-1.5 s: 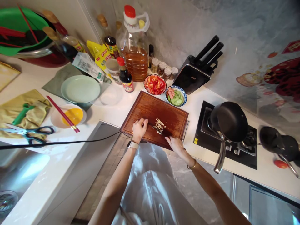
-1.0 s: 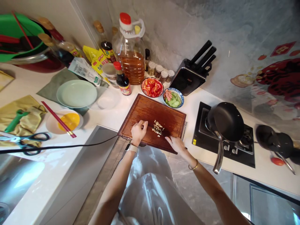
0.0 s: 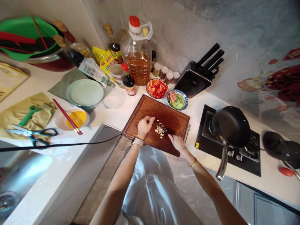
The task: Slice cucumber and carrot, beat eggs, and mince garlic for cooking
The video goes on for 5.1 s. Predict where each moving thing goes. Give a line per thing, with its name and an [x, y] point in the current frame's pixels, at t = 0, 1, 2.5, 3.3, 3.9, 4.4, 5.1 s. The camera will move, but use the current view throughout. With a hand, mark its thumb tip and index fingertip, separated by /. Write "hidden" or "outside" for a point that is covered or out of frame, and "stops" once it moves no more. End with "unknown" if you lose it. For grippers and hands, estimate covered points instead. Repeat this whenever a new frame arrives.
black cleaver: [166, 131] [162, 135] [165, 132] [167, 128] [166, 130] [166, 132] [165, 134]
right hand: [169, 134]/[171, 139] [165, 140]/[167, 145] [168, 136]/[170, 141] [172, 129]/[175, 135] [171, 133]/[174, 138] [169, 135]/[172, 141] [168, 138]/[171, 142]

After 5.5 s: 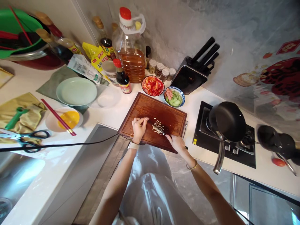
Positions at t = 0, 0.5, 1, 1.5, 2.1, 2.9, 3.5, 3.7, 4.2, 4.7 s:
black cleaver: [164, 131] [164, 127] [169, 128] [170, 134] [171, 137] [164, 135] [169, 130] [168, 116] [163, 96] [169, 105]
minced garlic: [158, 128] [158, 128] [158, 128] [161, 128] [160, 127] [160, 127] [165, 123] [158, 127] stops
left hand: [147, 118]/[149, 118] [150, 114]/[151, 113] [163, 142]/[167, 133] [162, 137]/[167, 130] [164, 135]/[167, 126] [168, 143]/[171, 132] [165, 133]/[169, 122] [160, 120]/[162, 110] [155, 92]/[158, 87] [151, 82]/[154, 82]
right hand: [166, 134]/[170, 139] [167, 131]/[171, 136] [174, 129]/[171, 140] [175, 135]/[175, 145] [175, 138]/[175, 149] [167, 144]/[169, 143] [171, 137]/[173, 137] [170, 123]/[173, 123] [163, 101]/[166, 101] [173, 113]/[175, 114]

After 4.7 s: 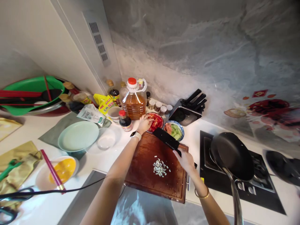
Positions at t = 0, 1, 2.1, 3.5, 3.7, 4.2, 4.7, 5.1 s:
black cleaver: [170, 141] [179, 191] [179, 171] [185, 150] [186, 152] [176, 179] [165, 185] [162, 184]
left hand: [152, 120]/[154, 119] [160, 169]/[162, 159] [161, 159]/[163, 155] [175, 133]/[176, 130] [174, 132]/[173, 133] [157, 161]/[157, 152] [155, 170]/[154, 158] [160, 176]/[160, 163]
right hand: [175, 150]/[177, 149] [181, 200]/[175, 211] [182, 177]/[178, 186] [188, 153]/[187, 161] [189, 156]/[188, 164] [181, 186]/[178, 197] [167, 194]/[161, 205] [162, 192]/[157, 203]

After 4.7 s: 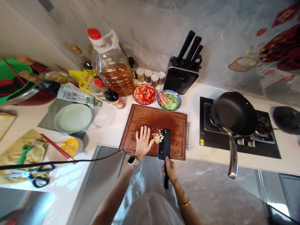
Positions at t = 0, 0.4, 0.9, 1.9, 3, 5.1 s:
black cleaver: [165, 150] [163, 150] [160, 150] [160, 149] [162, 149] [124, 139]
minced garlic: [158, 137] [157, 138] [155, 138] [160, 140] [161, 140] [97, 131]
left hand: [154, 139]/[152, 129] [159, 144]/[158, 133] [158, 143]/[157, 132] [159, 136]/[157, 126] [159, 140]/[159, 141] unknown
right hand: [167, 156]/[164, 164] [163, 155]/[160, 164] [161, 157]/[157, 164] [160, 156]/[156, 163] [164, 157]/[160, 164] [124, 147]/[128, 154]

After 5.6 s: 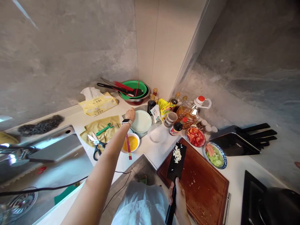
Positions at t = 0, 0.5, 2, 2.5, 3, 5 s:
black cleaver: [176, 170] [175, 170] [172, 163] [172, 166] [173, 169] [82, 186]
minced garlic: [177, 154] [176, 154] [173, 148] [173, 150] [175, 152] [81, 163]
pale green plate: [141, 121] [141, 121] [141, 121] hidden hidden [62, 157]
right hand: [177, 178]/[171, 187] [177, 178]/[171, 187] [173, 170]/[167, 179] [172, 173]/[168, 182] [175, 177]/[169, 186] [77, 200]/[83, 212]

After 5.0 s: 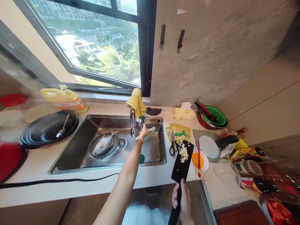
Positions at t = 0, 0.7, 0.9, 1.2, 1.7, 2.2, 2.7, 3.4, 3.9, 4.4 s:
black cleaver: [181, 170] [169, 169] [169, 170] [169, 171] [172, 170] [176, 172] [185, 179] [185, 193] [188, 200] [189, 199]
minced garlic: [184, 153] [170, 151] [170, 152] [170, 153] [174, 152] [178, 154] [182, 164] [181, 177] [180, 173] [175, 166]
pale green plate: [150, 133] [140, 144] [131, 142] [135, 140] [143, 144] [153, 150] [167, 168] [173, 170] stops
left hand: [154, 131]/[149, 123] [141, 145]/[141, 144] [136, 150]/[138, 151] [135, 152]/[136, 155] unknown
right hand: [182, 179]/[175, 189] [170, 177]/[166, 187] [170, 178]/[166, 189] [169, 179]/[165, 190] [173, 179]/[169, 189] [178, 182]/[171, 192] [188, 189]/[184, 200] [190, 202]/[187, 214] [191, 206]/[190, 221] [194, 209]/outside

